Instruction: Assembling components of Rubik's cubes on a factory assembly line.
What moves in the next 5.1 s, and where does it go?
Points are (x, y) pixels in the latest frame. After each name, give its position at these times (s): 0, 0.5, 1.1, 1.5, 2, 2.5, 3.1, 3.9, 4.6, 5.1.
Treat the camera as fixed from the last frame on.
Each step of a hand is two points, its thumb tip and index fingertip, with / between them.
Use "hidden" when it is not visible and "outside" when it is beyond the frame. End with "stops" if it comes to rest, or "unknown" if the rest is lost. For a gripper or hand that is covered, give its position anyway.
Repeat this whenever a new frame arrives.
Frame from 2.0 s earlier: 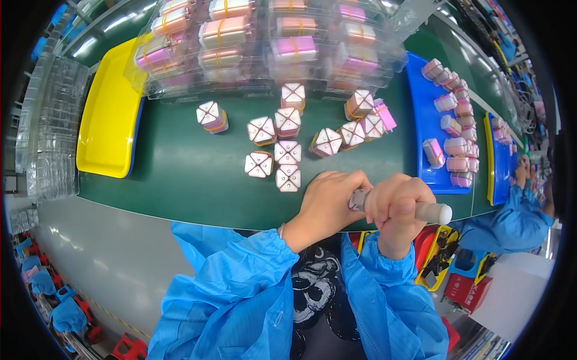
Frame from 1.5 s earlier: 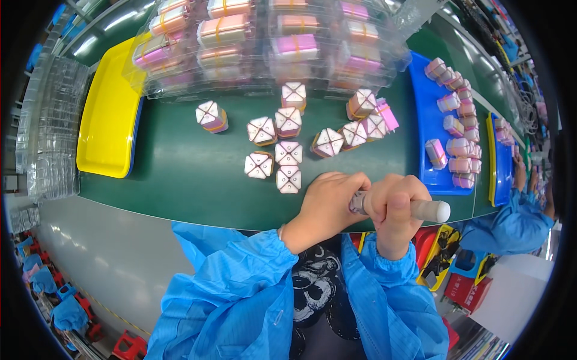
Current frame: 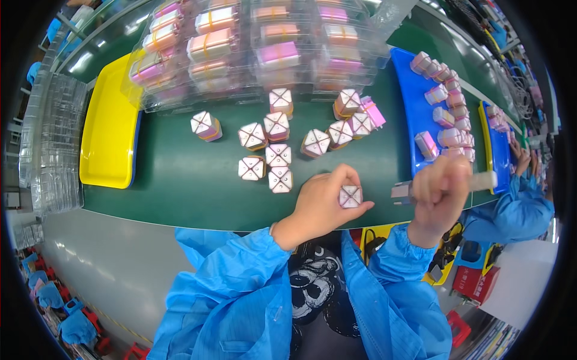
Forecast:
grey hand tool with white-tipped handle: (444, 186) (373, 179) (380, 177) (380, 174) (383, 175) (392, 206) (370, 217) (368, 215) (393, 165) (345, 180)
rubber-banded bundle of cube pieces: (351, 196) (349, 206) (252, 216) (183, 191) stops
rubber-banded bundle of cube pieces: (280, 179) (280, 179) (280, 179) (280, 179) (296, 202) (332, 206) (331, 209) (330, 209) (310, 220) (300, 205)
left hand: (364, 205)/(356, 179) (327, 161)/(364, 181) (265, 225)/(244, 196) (226, 214)/(190, 196) (308, 219)/(296, 196) (338, 222)/(336, 192) (348, 216)/(344, 202) (345, 217)/(343, 202) (263, 175)/(334, 192) (314, 215)/(296, 175)
right hand: (450, 164)/(439, 181) (347, 193)/(343, 184) (358, 166)/(349, 151) (364, 158)/(355, 150) (373, 159)/(365, 152) (397, 202)/(377, 194) (347, 212)/(338, 207) (338, 205)/(337, 205) (377, 159)/(364, 164) (320, 196)/(310, 181)

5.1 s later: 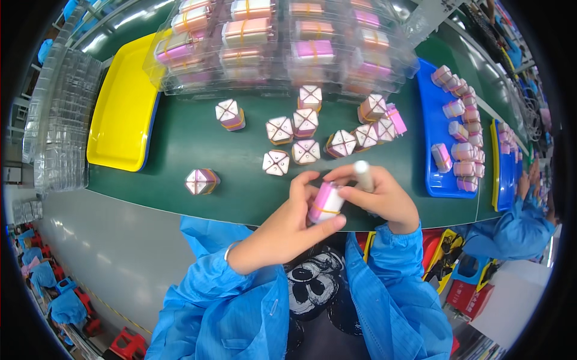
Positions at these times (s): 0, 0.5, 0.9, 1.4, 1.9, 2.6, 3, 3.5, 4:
grey hand tool with white-tipped handle: (364, 182) (351, 176) (326, 161) (354, 199) (437, 198) (387, 208) (388, 202) (389, 197) (367, 181)
rubber-banded bundle of cube pieces: (326, 203) (284, 195) (226, 184) (211, 181) stops
rubber-banded bundle of cube pieces: (306, 151) (306, 151) (308, 151) (346, 189) (349, 195) (350, 198) (348, 197) (349, 197) (340, 213)
left hand: (331, 215)/(315, 173) (278, 208)/(269, 185) (238, 192)/(213, 169) (262, 205)/(244, 194) (364, 214)/(350, 161) (358, 201)/(357, 178) (362, 203)/(353, 173) (363, 204)/(353, 172) (305, 150)/(346, 172)
right hand: (339, 196)/(330, 180) (327, 180)/(318, 151) (316, 170)/(314, 137) (346, 205)/(345, 177) (455, 185)/(433, 181) (358, 205)/(361, 207) (364, 189)/(366, 203) (369, 184)/(372, 199) (342, 185)/(345, 185)

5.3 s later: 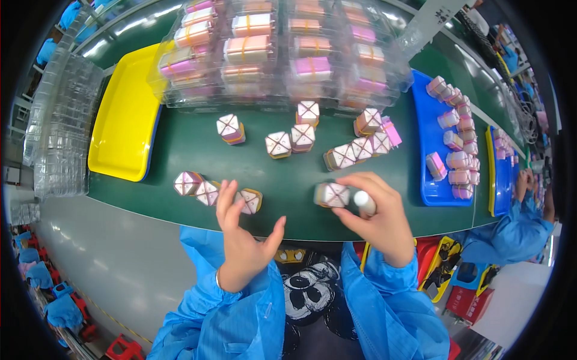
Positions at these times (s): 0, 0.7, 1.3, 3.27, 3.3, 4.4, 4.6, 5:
grey hand tool with white-tipped handle: (365, 205) (376, 206) (413, 198) (420, 178) (403, 173) (352, 175) (366, 199) (404, 203)
rubber-banded bundle of cube pieces: (332, 195) (349, 199) (351, 200) (343, 208) (342, 209) (292, 193) (289, 203) (289, 203)
rubber-banded bundle of cube pieces: (340, 157) (340, 157) (340, 157) (340, 157) (340, 157) (336, 163) (349, 193) (352, 197)
left hand: (276, 218)/(244, 196) (349, 210)/(349, 183) (356, 212)/(353, 187) (340, 206)/(349, 190) (323, 191)/(349, 189) (300, 208)/(280, 177) (316, 228)/(296, 205) (369, 215)/(350, 165)
right hand: (336, 210)/(338, 180) (350, 212)/(349, 187) (431, 190)/(399, 194) (419, 168)/(407, 178) (390, 171)/(382, 177) (343, 181)/(339, 151) (353, 208)/(350, 175) (364, 211)/(369, 178)

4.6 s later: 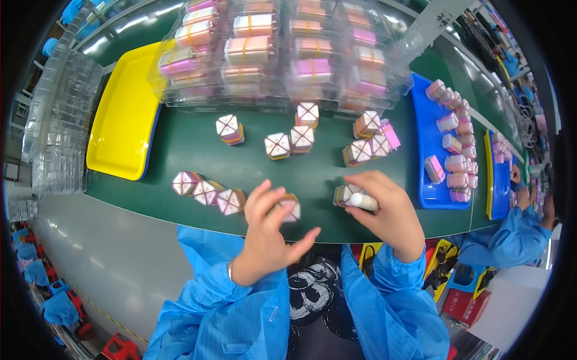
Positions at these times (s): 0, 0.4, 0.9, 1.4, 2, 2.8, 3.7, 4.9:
grey hand tool with white-tipped handle: (364, 202) (402, 205) (379, 203) (401, 198) (391, 204) (440, 196) (379, 225) (323, 225)
rubber-banded bundle of cube pieces: (347, 195) (351, 199) (353, 199) (353, 200) (350, 203) (349, 197) (336, 219) hidden
left hand: (314, 229)/(295, 207) (367, 217)/(348, 167) (357, 206)/(350, 175) (359, 210)/(359, 188) (361, 210)/(357, 192) (363, 207)/(351, 181) (342, 253)/(332, 194) (316, 228)/(313, 196)
right hand: (351, 210)/(349, 177) (362, 213)/(367, 180) (352, 211)/(352, 185) (401, 188)/(380, 196) (370, 194)/(367, 206) (442, 175)/(426, 189) (338, 240)/(339, 199) (326, 221)/(307, 203)

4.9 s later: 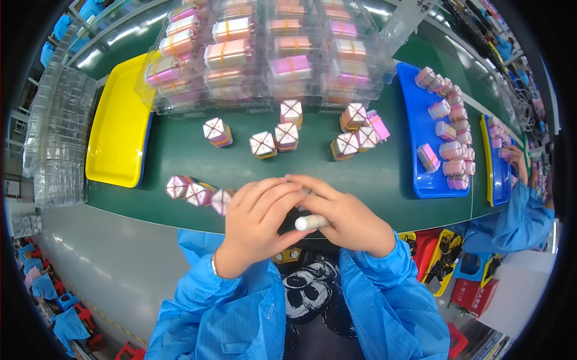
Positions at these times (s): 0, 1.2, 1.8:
grey hand tool with white-tipped handle: (314, 221) (419, 185) (384, 198)
rubber-banded bundle of cube pieces: (344, 146) (349, 185) (350, 197)
left hand: (307, 224)/(300, 192) (365, 203)/(353, 161) (363, 206)/(357, 188)
right hand: (317, 217)/(296, 200) (414, 167)/(399, 156) (373, 196)/(366, 201)

